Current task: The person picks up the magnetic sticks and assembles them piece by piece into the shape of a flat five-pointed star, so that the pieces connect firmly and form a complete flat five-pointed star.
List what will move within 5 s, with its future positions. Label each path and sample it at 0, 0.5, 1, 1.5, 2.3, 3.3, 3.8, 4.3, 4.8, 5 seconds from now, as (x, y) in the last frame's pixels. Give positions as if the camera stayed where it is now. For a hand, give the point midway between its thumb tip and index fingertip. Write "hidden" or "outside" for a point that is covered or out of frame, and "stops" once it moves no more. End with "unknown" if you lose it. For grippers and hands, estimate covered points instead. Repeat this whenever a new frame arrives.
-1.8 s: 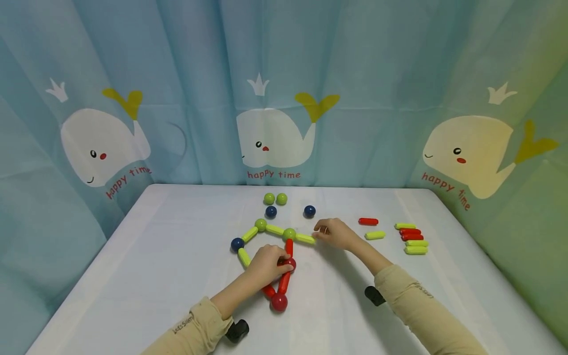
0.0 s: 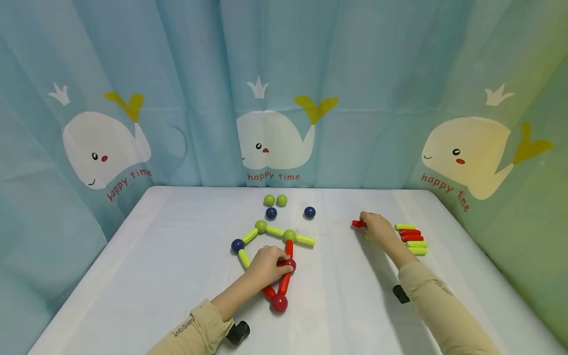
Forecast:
red magnetic stick: (359, 224) (343, 234) (324, 248) (304, 259) stops
dark blue magnetic ball: (310, 213) (310, 213) (310, 213) (310, 213) (310, 213) (308, 213) (308, 212) (312, 213) (320, 240) (319, 244)
right hand: (372, 226) (357, 235) (336, 250) (315, 262) (321, 253) (303, 209) (312, 210) (320, 215) (328, 239) (327, 244)

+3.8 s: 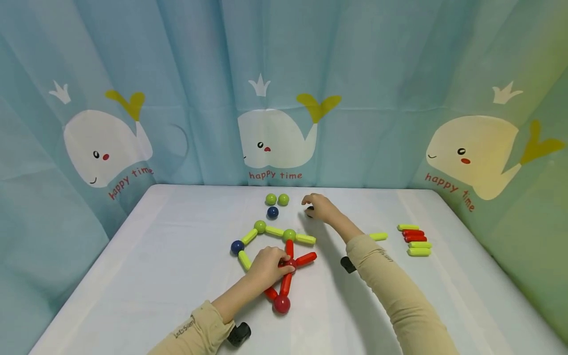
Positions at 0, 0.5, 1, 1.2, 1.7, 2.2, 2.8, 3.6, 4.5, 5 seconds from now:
magnetic stick-and-ball star frame: (266, 262) (266, 263) (266, 263) (266, 263) (268, 262) (271, 264) (276, 259) (259, 258) stops
lime green magnetic stick: (305, 239) (305, 239) (305, 239) (305, 239) (305, 243) (308, 251) (309, 273) (271, 288) (262, 288) (276, 286)
red magnetic stick: (305, 258) (305, 258) (305, 258) (305, 258) (305, 258) (307, 267) (296, 285) (252, 288) (245, 291) (261, 291)
dark blue magnetic ball: (310, 212) (314, 212) (322, 240) (321, 244) (320, 252) (323, 261) (315, 293) (260, 308) (249, 305) (268, 303)
left hand: (303, 269) (302, 270) (303, 269) (303, 270) (303, 268) (303, 275) (291, 280) (250, 269) (288, 271) (299, 268)
right hand: (314, 209) (322, 214) (330, 239) (329, 244) (328, 251) (333, 262) (333, 288) (367, 243) (383, 241) (384, 241)

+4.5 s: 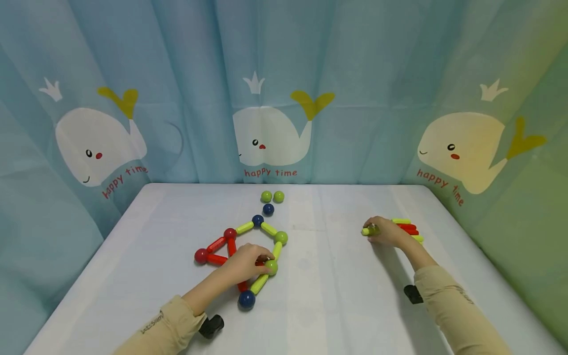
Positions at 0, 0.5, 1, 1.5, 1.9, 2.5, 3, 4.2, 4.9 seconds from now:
lime green magnetic stick: (259, 283) (273, 281) stops
red magnetic stick: (242, 286) (258, 286) stops
dark blue magnetic ball: (246, 300) (265, 298) stops
lime green magnetic stick: (369, 231) (368, 232) (352, 235) (322, 238) (300, 253) stops
left hand: (284, 266) (295, 263) stops
right hand: (377, 235) (378, 235) (361, 238) (331, 243) (308, 257) (309, 257) (338, 245) (432, 248) (425, 250)

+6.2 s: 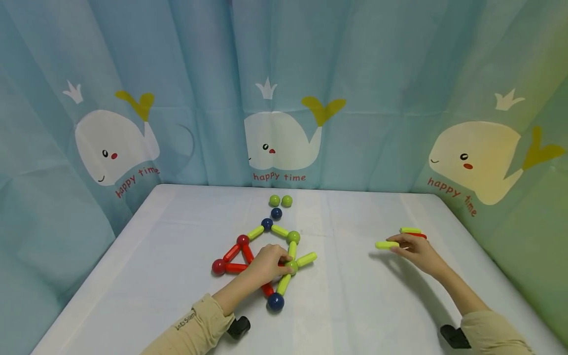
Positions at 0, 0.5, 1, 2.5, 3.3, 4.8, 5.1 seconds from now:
lime green magnetic stick: (387, 245) (370, 238) (353, 234) (308, 237) (307, 242) stops
lime green magnetic ball: (287, 201) (287, 201) (287, 201) (287, 201) (287, 201) (291, 204) (298, 205)
right hand: (401, 247) (382, 238) (365, 235) (321, 237) (320, 240) (301, 205) (306, 207)

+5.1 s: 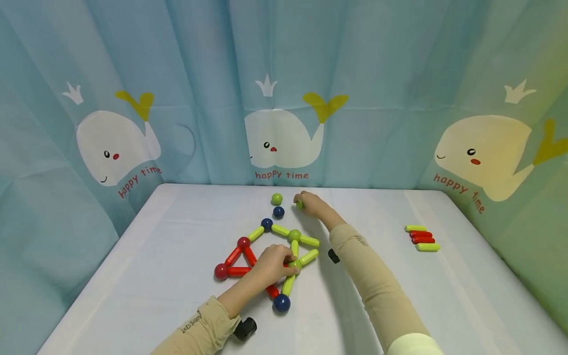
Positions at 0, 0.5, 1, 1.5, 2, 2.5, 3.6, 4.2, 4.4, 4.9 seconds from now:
magnetic stick-and-ball star frame: (266, 258) (266, 259) (266, 259) (266, 259) (266, 258) (266, 259) (268, 258) (274, 266) (279, 268) (280, 269)
lime green magnetic stick: (309, 257) (309, 257) (309, 257) (309, 257) (309, 257) (309, 257) (309, 257) (312, 278) (312, 288) (305, 300)
lime green magnetic stick: (310, 241) (310, 241) (310, 241) (310, 241) (310, 241) (310, 241) (308, 244) (317, 262) (319, 272) (318, 285)
lime green magnetic ball: (300, 203) (303, 200) (305, 194) (311, 204) (316, 218) (322, 232) (324, 252) (329, 275) (330, 288) (325, 306)
left hand: (308, 267) (308, 268) (308, 269) (308, 268) (309, 268) (308, 268) (308, 268) (306, 287) (305, 291) (300, 298)
right hand: (309, 205) (311, 200) (315, 194) (321, 203) (326, 218) (332, 232) (333, 253) (340, 280) (343, 296) (338, 311)

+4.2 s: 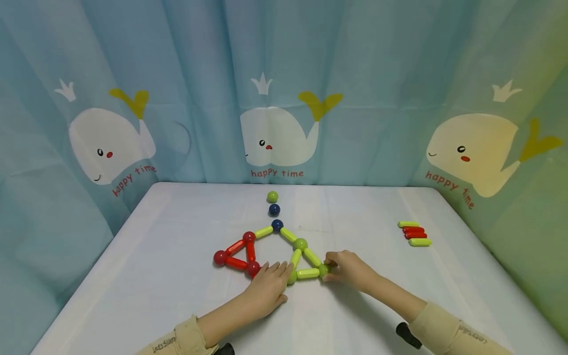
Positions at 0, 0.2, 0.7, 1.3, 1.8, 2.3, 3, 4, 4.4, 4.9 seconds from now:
lime green magnetic stick: (308, 273) (308, 283) (302, 295) (283, 292) (270, 293) (266, 295) stops
lime green magnetic stick: (312, 257) (315, 267) (314, 280) (301, 284) (289, 288) (285, 291) stops
lime green magnetic ball: (325, 270) (326, 283) (321, 300) (301, 307) (284, 309) (279, 312) stops
lime green magnetic stick: (420, 242) (420, 242) (420, 242) (420, 242) (418, 243) (419, 242) (417, 244) (367, 245) (338, 254) (311, 265)
left hand: (302, 283) (301, 287) (296, 293) (281, 288) (271, 282) (277, 279) (306, 273) stops
right hand: (336, 275) (339, 290) (334, 305) (370, 265) (420, 247) (434, 245) (432, 247) (380, 248) (349, 254) (322, 267)

